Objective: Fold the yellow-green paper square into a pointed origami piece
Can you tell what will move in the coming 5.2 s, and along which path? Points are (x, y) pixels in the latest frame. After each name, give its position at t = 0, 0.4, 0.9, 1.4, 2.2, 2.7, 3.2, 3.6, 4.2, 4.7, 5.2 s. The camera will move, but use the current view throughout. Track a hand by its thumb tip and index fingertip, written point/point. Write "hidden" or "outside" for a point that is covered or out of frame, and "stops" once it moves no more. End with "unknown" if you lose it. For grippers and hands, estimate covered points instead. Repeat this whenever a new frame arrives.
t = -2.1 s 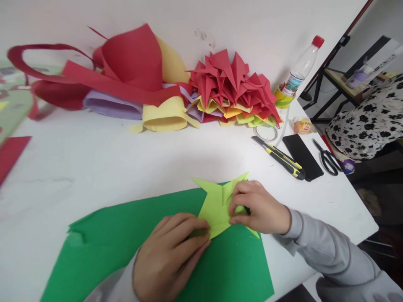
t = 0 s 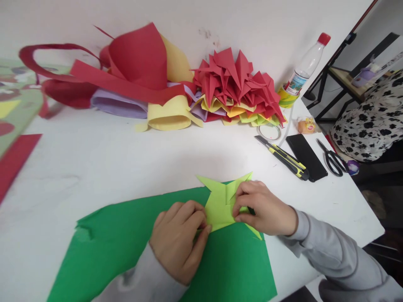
left hand: (204, 222)/(203, 235) (204, 220)/(201, 236) (204, 222)/(202, 236) (204, 221)/(203, 237) (201, 223)/(206, 226) (198, 233)/(224, 223) (208, 230)/(230, 225) (209, 230)/(230, 223) (209, 230)/(231, 224) (208, 230)/(231, 224) (206, 244)/(226, 229)

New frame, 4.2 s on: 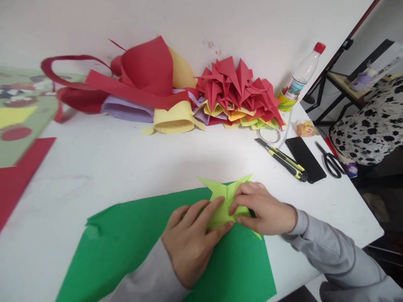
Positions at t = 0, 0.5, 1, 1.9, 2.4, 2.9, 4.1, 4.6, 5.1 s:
left hand: (210, 229)/(231, 224) (209, 229)/(232, 224) (207, 242)/(226, 228) unknown
right hand: (240, 218)/(231, 215) (236, 219)/(231, 215) (236, 220)/(231, 215) (238, 219)/(232, 218) (237, 219)/(233, 218) (237, 219)/(232, 217) (230, 222)/(233, 218) (234, 219)/(234, 219) (235, 219)/(234, 219)

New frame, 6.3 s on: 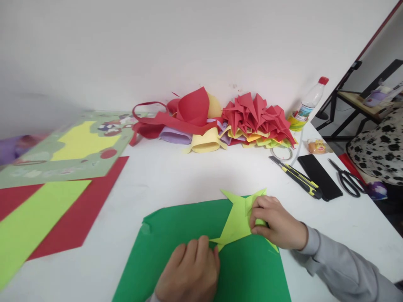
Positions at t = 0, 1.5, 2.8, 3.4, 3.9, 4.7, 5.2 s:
yellow-green origami piece: (243, 220) (242, 216) (243, 216) (242, 218) (238, 217) (238, 214) (237, 213)
left hand: (215, 244)/(208, 258) (219, 225)/(231, 221) (240, 233)/(245, 235) (245, 243)/(241, 235) (231, 236)/(235, 238) (224, 231)/(234, 231) (223, 237)/(236, 232)
right hand: (251, 231)/(251, 229) (257, 205)/(252, 209) (254, 235)/(250, 236) (251, 246)/(251, 245) (251, 235)/(251, 235) (250, 218)/(257, 224) (249, 216)/(257, 219)

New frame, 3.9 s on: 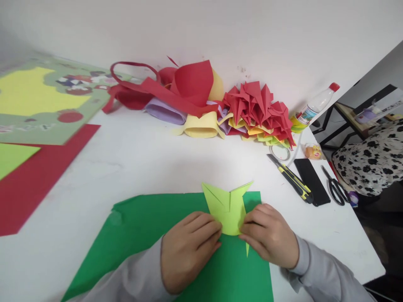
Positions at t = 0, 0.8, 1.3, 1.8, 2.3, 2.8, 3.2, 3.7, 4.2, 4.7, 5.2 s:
left hand: (221, 235)/(224, 237) (214, 229)/(224, 229) (212, 235)/(226, 231) (211, 232)/(231, 228) (211, 231)/(230, 227) (207, 232)/(227, 230) (211, 234)/(228, 230) (212, 237)/(226, 231) (210, 234)/(225, 231) (208, 236)/(225, 230) (206, 236)/(224, 233)
right hand: (242, 235)/(241, 234) (241, 216)/(247, 223) (239, 213)/(247, 218) (238, 213)/(249, 216) (238, 213)/(250, 217) (238, 213)/(249, 217) (239, 213)/(248, 217) stops

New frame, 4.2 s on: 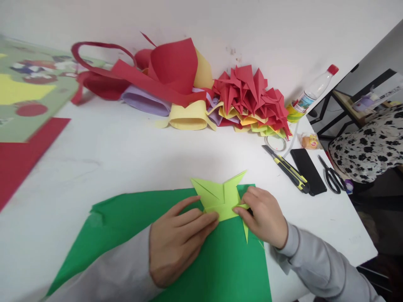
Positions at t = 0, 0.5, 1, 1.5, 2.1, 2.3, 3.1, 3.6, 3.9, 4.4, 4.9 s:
left hand: (202, 229)/(219, 225) (200, 232)/(218, 225) (198, 232)/(217, 227) (201, 231)/(221, 223) (206, 237)/(218, 229) (206, 245)/(215, 233) (203, 232)/(219, 223) (201, 228)/(221, 223) (200, 221)/(222, 218) (205, 226)/(223, 220) (224, 235)/(234, 216)

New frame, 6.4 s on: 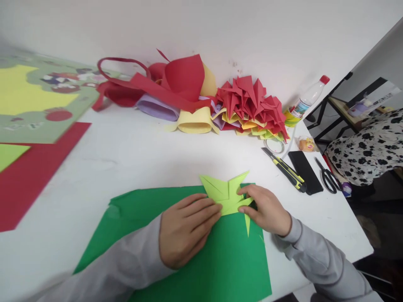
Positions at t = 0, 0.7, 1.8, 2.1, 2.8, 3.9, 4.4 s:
left hand: (206, 224)/(222, 217) (210, 221)/(223, 215) (208, 224)/(224, 218) (207, 225)/(223, 220) (220, 230)/(231, 217) (216, 228)/(228, 217) (215, 228)/(227, 218)
right hand: (240, 209)/(238, 196) (229, 207)/(240, 209) (231, 206)/(240, 209) (230, 206)/(239, 208) (228, 206)/(238, 208) (228, 210)/(236, 199) (236, 210)/(243, 196)

